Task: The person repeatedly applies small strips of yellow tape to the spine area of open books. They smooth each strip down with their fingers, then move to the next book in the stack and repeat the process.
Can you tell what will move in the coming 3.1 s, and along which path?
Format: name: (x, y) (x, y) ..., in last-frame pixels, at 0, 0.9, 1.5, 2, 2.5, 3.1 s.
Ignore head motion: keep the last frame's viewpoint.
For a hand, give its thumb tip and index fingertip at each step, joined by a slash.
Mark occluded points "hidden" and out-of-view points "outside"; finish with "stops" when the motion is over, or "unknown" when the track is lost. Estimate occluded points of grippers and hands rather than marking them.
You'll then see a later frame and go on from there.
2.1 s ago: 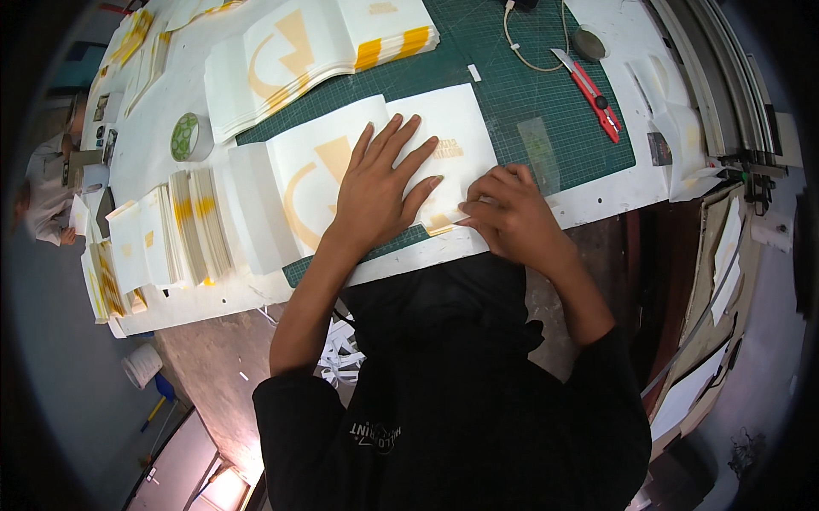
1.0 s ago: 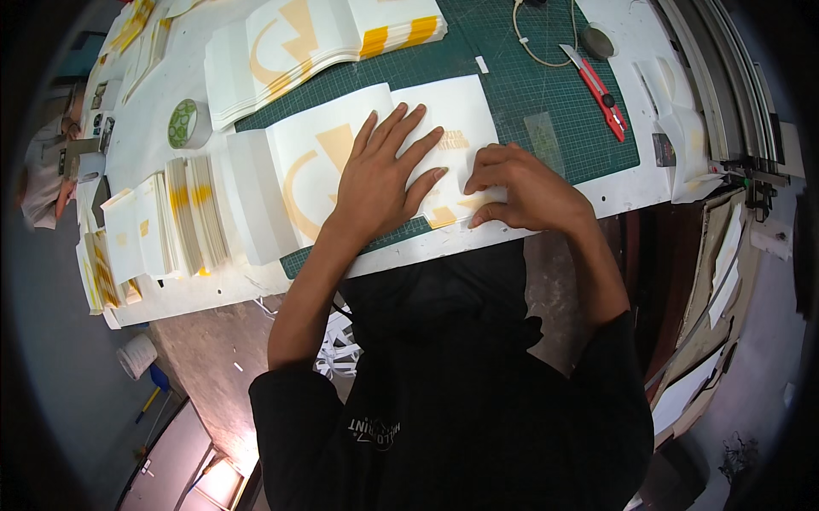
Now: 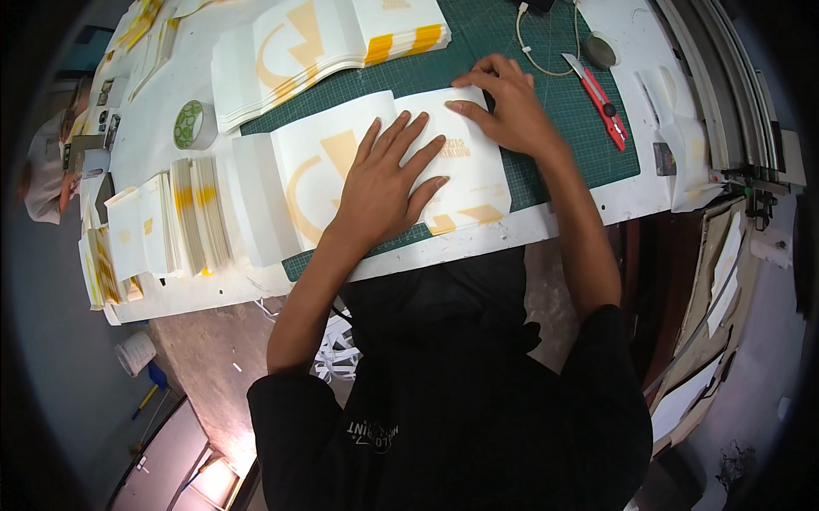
right hand: (452, 109)/(458, 87) (451, 111)/(457, 85) (508, 177)/(515, 163) (489, 217)/(509, 192) (481, 224)/(507, 193) (479, 222)/(508, 193)

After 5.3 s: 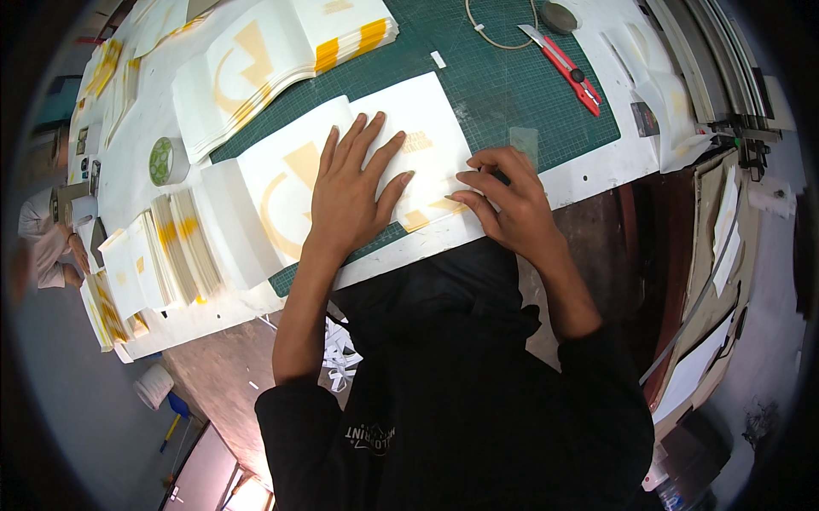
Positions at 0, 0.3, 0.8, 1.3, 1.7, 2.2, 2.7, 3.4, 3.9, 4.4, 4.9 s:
right hand: (458, 198)/(465, 178) (459, 215)/(488, 182) (460, 220)/(485, 182) (456, 197)/(467, 162) (453, 187)/(459, 162) (457, 193)/(464, 163) (464, 201)/(472, 166) (445, 197)/(448, 182) (444, 187)/(450, 180) (447, 186)/(452, 179) (450, 184)/(452, 176)

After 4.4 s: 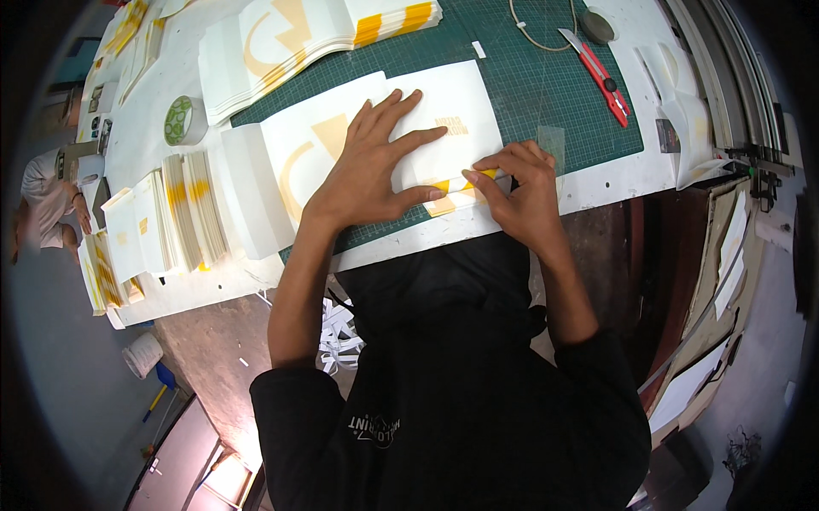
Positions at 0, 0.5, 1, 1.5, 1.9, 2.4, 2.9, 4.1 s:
left hand: (433, 188)/(445, 132) (429, 179)/(445, 131) (450, 224)/(446, 191) (505, 253)/(461, 195) (507, 245)/(461, 186) (506, 243)/(470, 183) (499, 236)/(469, 179) (471, 224)/(465, 181)
right hand: (474, 176)/(478, 170) (477, 174)/(480, 167) (476, 175)/(481, 168) (477, 175)/(482, 165) (480, 175)/(484, 166) (486, 166)/(493, 168) (484, 158)/(495, 161) (472, 225)/(480, 189)

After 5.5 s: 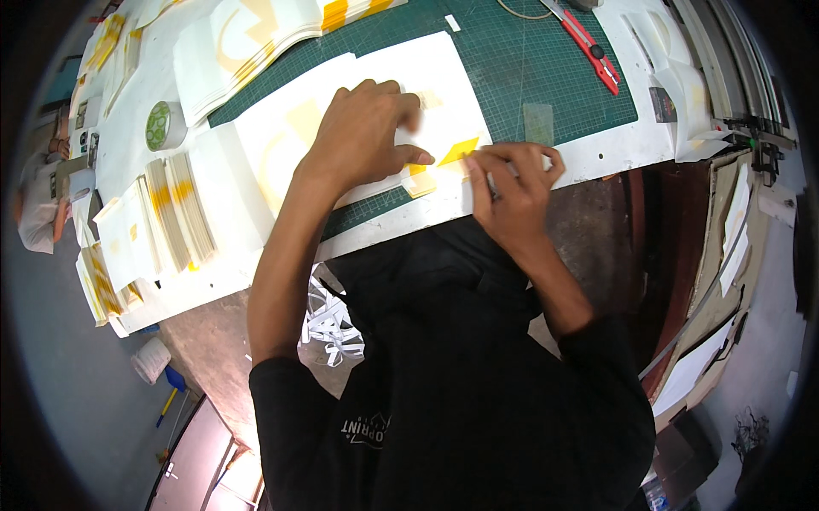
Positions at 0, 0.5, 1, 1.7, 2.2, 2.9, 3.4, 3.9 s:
white paper sheet with yellow print: (335, 147) (335, 143) (339, 139) (335, 140) (333, 141) (336, 142) (342, 123) (188, 114)
clear plastic creasing card: (539, 130) (531, 131) (453, 195) (419, 197) (451, 188) (568, 107) (565, 100) (557, 102)
left hand: (418, 158)/(400, 133) (421, 159)/(404, 127) (422, 160)/(405, 123) (422, 160)/(405, 124) (417, 161)/(402, 125) (438, 167)/(424, 132) (407, 144)/(393, 126) (147, 135)/(139, 123)
right hand: (470, 165)/(487, 153) (512, 136)/(551, 135) (470, 185)/(490, 156) (422, 196)/(438, 170) (450, 186)/(469, 164) (560, 98)/(574, 88) (550, 91)/(565, 79) (544, 87)/(558, 73)

